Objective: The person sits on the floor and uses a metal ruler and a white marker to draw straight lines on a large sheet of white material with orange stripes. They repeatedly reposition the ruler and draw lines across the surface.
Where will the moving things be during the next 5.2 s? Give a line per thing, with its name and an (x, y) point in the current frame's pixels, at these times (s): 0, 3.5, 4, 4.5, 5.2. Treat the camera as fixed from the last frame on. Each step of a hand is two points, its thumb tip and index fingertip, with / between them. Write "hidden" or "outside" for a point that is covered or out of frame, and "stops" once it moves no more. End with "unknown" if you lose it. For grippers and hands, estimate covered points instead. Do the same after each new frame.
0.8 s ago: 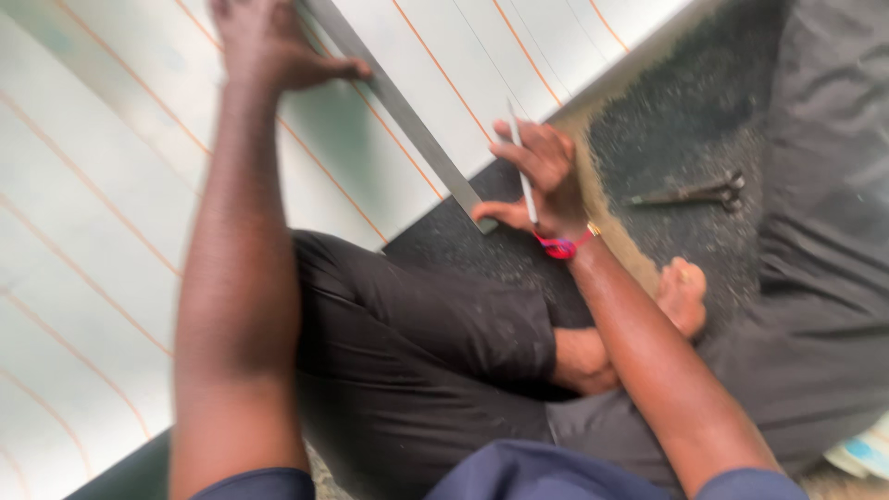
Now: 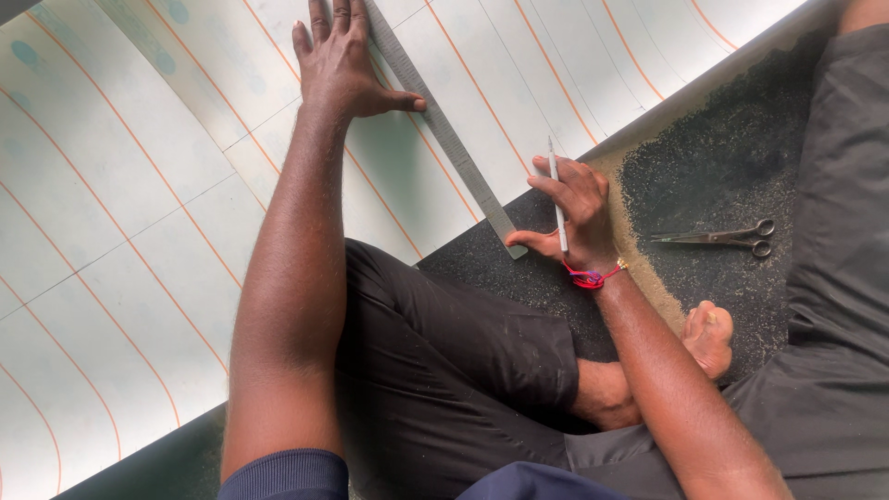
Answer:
metal ruler: (403, 72) hidden (444, 84) (455, 84) (396, 121)
white marker pen: (557, 197) (484, 99) (486, 49) outside (581, 219)
cut white sheet with orange stripes: (514, 62) (514, 62) (514, 62) (514, 62) (567, 68)
right hand: (504, 243)/(533, 182) (461, 89)/(455, 84) unknown

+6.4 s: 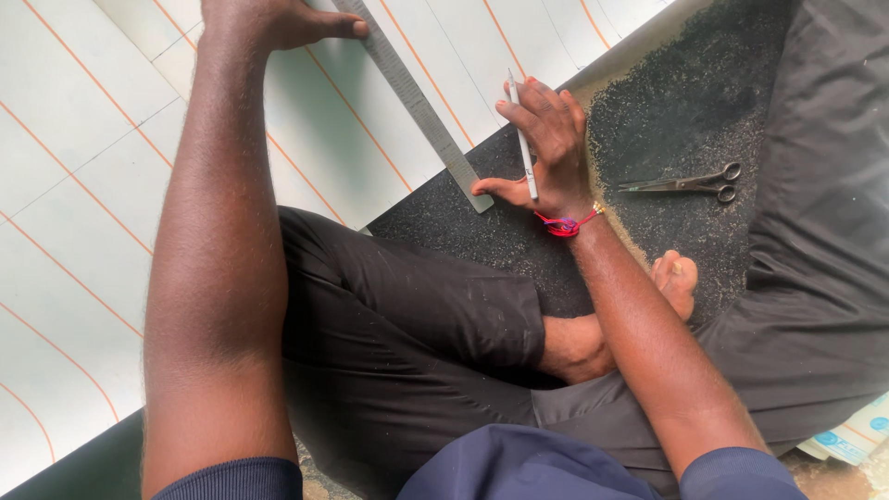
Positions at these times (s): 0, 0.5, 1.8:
right hand: (471, 195)/(501, 108) (478, 198)/(507, 114) (482, 205)/(511, 123)

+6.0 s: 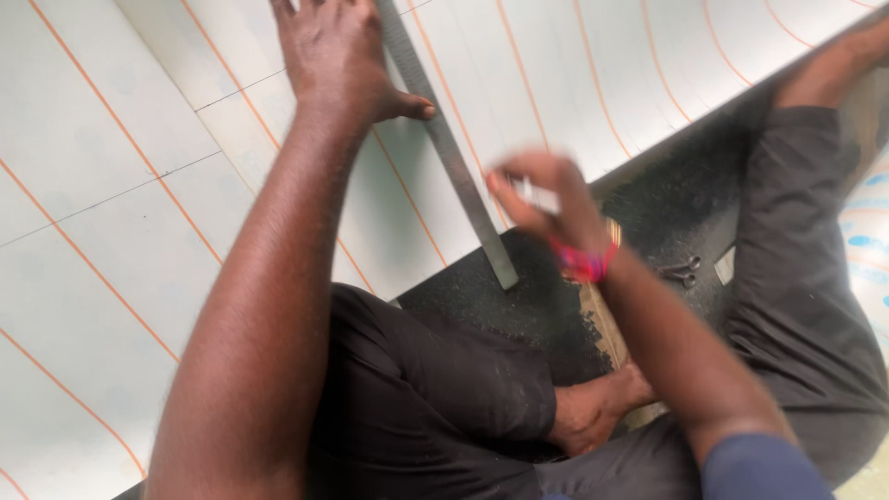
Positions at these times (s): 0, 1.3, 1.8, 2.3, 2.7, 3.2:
metal ruler: (414, 75) (388, 74) (406, 96) (399, 76) stops
white marker pen: (531, 193) (546, 222) (547, 215) (552, 221) (556, 230) (557, 231)
left hand: (423, 123)/outside (385, 105)/outside unknown
right hand: (490, 175)/(490, 172) (496, 271)/(532, 190) (494, 269)/(528, 186) (502, 270)/(535, 193) (506, 277)/(538, 201) (507, 279)/(538, 203)

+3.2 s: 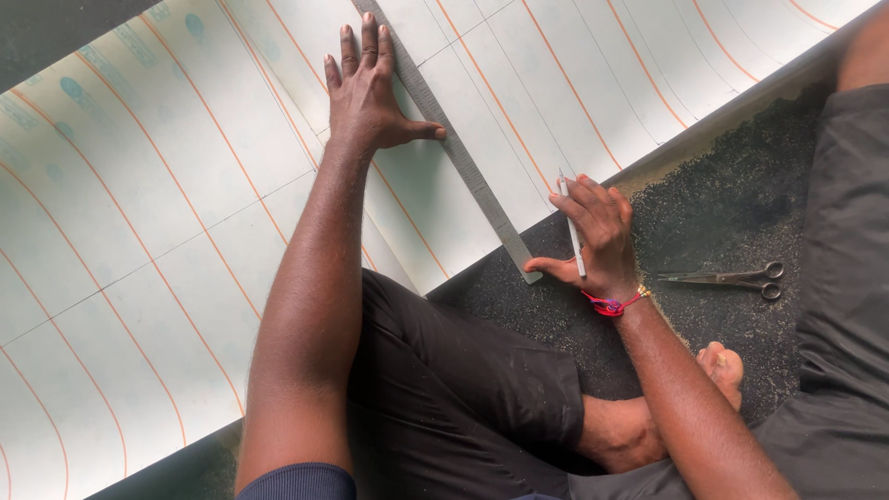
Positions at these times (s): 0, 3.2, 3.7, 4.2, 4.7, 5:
metal ruler: (424, 99) (457, 122) (468, 129) (472, 121) (465, 130) (439, 133)
white marker pen: (572, 225) (499, 134) (504, 96) (510, 60) (599, 259) (597, 243)
cut white sheet with orange stripes: (586, 50) (586, 50) (586, 50) (586, 50) (586, 50) (625, 52)
left hand: (440, 144)/(377, 29) (466, 148)/(420, 107) (477, 164)/(420, 55) (475, 153)/(432, 75) (478, 163)/(420, 48) (456, 181)/(403, 62)
right hand: (524, 271)/(553, 201) (475, 126)/(470, 119) unknown

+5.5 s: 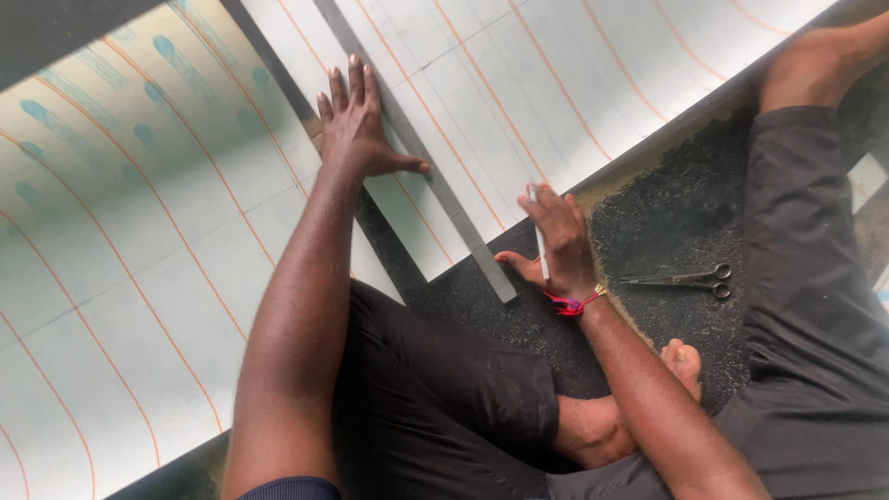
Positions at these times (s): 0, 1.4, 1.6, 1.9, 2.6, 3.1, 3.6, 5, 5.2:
metal ruler: (406, 133) (409, 119) (408, 120) (409, 119) (412, 114) (411, 114) (410, 115) (414, 124) (414, 124)
white marker pen: (539, 233) (544, 217) (543, 217) (543, 215) (549, 223) stops
cut white sheet with orange stripes: (563, 62) (551, 101) stops

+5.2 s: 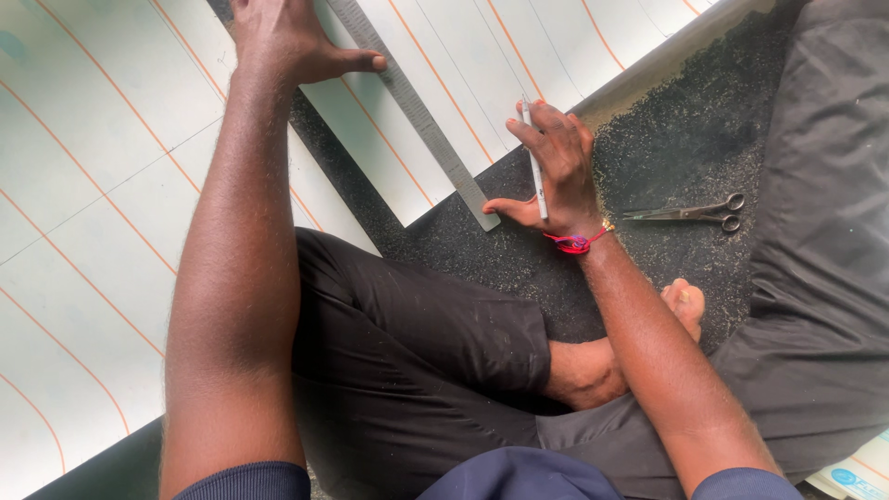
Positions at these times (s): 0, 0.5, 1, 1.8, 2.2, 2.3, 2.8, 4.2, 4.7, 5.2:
metal ruler: (364, 35) (364, 35) (365, 29) (367, 32) (368, 36) (369, 37) (371, 41) (400, 31) (418, 28) (435, 41)
white marker pen: (535, 158) (538, 166) (540, 162) (541, 162) (539, 159) (539, 159) (541, 160) (444, 17) hidden hidden
right hand: (481, 213)/(509, 127) (485, 215)/(516, 128) (487, 216)/(515, 128) (488, 216)/(516, 128) (484, 214)/(514, 127) (486, 215)/(513, 127) (489, 214)/(516, 128) (415, 11)/(406, 3) unknown

